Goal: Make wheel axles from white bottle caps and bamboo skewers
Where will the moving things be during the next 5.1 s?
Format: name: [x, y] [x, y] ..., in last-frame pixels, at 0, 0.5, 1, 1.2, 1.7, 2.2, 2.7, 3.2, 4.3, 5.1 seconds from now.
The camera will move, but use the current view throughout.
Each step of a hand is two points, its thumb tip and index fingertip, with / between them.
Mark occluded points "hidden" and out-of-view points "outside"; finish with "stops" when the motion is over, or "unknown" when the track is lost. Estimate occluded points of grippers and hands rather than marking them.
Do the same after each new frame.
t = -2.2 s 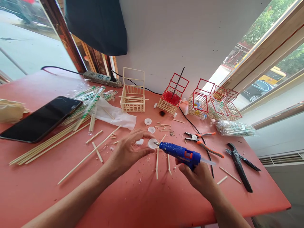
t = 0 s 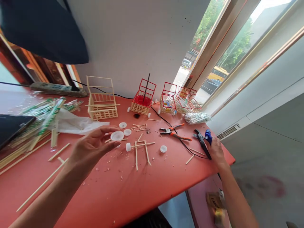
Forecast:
blue hot glue gun: [209, 137] [208, 142] stops
white bottle cap: [117, 136] [120, 139] [120, 138] [123, 138] [125, 141] [131, 145] [134, 147] stops
bamboo skewer with a white cap wheel: [141, 145] [141, 145] [141, 145] [141, 145] [153, 124] [153, 129] [151, 133] [149, 133] [147, 134] [146, 134]
left hand: [123, 138]/[118, 131] [125, 141]/[121, 133] [125, 141]/[121, 132] [126, 142]/[123, 134] [126, 144]/[125, 136] [132, 148]/[130, 140] [134, 150]/[134, 142] [136, 150]/[136, 142] stops
right hand: [205, 138]/[208, 139] [206, 146]/[209, 145] [187, 136]/[186, 132] [153, 142]/[152, 142] [158, 133]/[158, 135] [143, 136]/[141, 138] [141, 140]/[139, 142] [139, 141]/[137, 143] [138, 142]/[136, 145] [137, 143]/[136, 146]

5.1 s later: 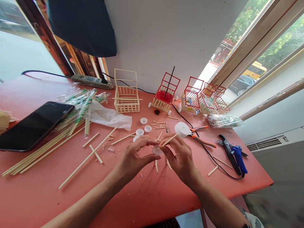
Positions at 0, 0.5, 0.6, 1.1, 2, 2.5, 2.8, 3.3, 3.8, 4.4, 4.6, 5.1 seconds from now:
left hand: [159, 153]/[159, 146] [159, 153]/[159, 146] [159, 153]/[158, 147] [159, 154]/[159, 146] [159, 152]/[159, 146] [157, 152]/[158, 145] [157, 151]/[157, 145] [157, 150]/[156, 142] [157, 151]/[155, 140] [158, 149]/[157, 141] [157, 150]/[158, 145] [158, 152]/[159, 147]

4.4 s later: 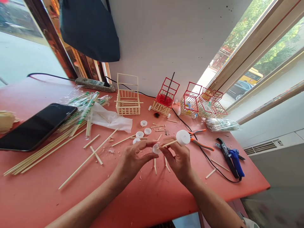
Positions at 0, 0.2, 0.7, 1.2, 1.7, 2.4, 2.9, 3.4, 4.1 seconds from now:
left hand: [157, 151]/[157, 143] [157, 152]/[158, 146] [158, 154]/[159, 149] stops

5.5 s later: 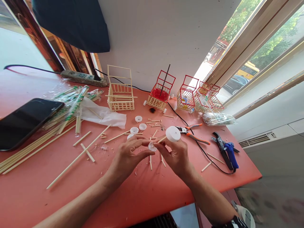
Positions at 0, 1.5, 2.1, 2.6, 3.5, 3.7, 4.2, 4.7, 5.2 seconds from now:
white bottle cap: [152, 146] [154, 140] [151, 145] [152, 146] [152, 145] [152, 145] [153, 143] [150, 147] [150, 147]
bamboo skewer with a white cap wheel: [164, 139] [172, 130] [169, 138] [169, 139] [171, 139] [170, 139] [173, 138] [168, 142] [168, 143]
left hand: [154, 149]/[153, 144] [150, 142]/[154, 139] [151, 144]/[156, 140] [152, 146]/[157, 141] [151, 144]/[155, 139] [150, 142]/[153, 136] [140, 131]/[144, 132] [149, 142]/[156, 141] [149, 145]/[154, 142]
right hand: [155, 143]/[154, 146] [165, 131]/[162, 135] [159, 140]/[154, 143] [159, 142]/[155, 144] [159, 141]/[154, 145] [159, 141]/[155, 144] [162, 140]/[158, 143] [157, 144]/[152, 146] [156, 145]/[152, 148]

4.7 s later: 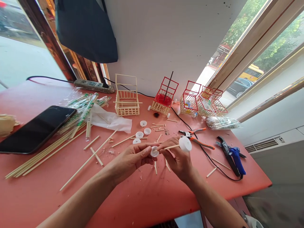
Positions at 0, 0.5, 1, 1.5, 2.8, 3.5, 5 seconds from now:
left hand: [154, 147]/[161, 145] [154, 149]/[159, 147] [155, 150]/[158, 147] [155, 150]/[159, 146] [153, 145]/[161, 141] [155, 152]/[160, 149] [156, 153]/[159, 150]

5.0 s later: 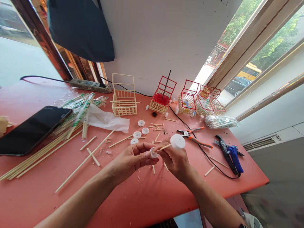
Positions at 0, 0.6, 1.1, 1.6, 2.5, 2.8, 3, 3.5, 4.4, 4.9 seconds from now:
white bottle cap: [154, 153] [154, 152] [154, 152] [154, 150] [154, 148] [155, 146] [156, 145] [159, 142] [167, 136] [179, 128]
bamboo skewer with a white cap wheel: [167, 146] [168, 146] [167, 146] [172, 144] [168, 146] [168, 144] [171, 143] [172, 138] [183, 128] [194, 123]
left hand: [154, 152]/[157, 149] [153, 152]/[157, 148] [152, 152]/[157, 148] [150, 144]/[158, 145] [153, 144]/[157, 150] [152, 143]/[157, 149] [157, 152]/[157, 154] [136, 133]/[132, 142] [122, 124]/[117, 129] [74, 108]/[75, 137]
right hand: [159, 150]/[154, 154] [159, 150]/[155, 154] [160, 150]/[155, 154] [161, 148]/[156, 152] [160, 148]/[154, 151] [161, 146]/[155, 148] [163, 145]/[156, 147] [166, 141]/[161, 144] [176, 131]/[170, 135] [187, 124]/[183, 127]

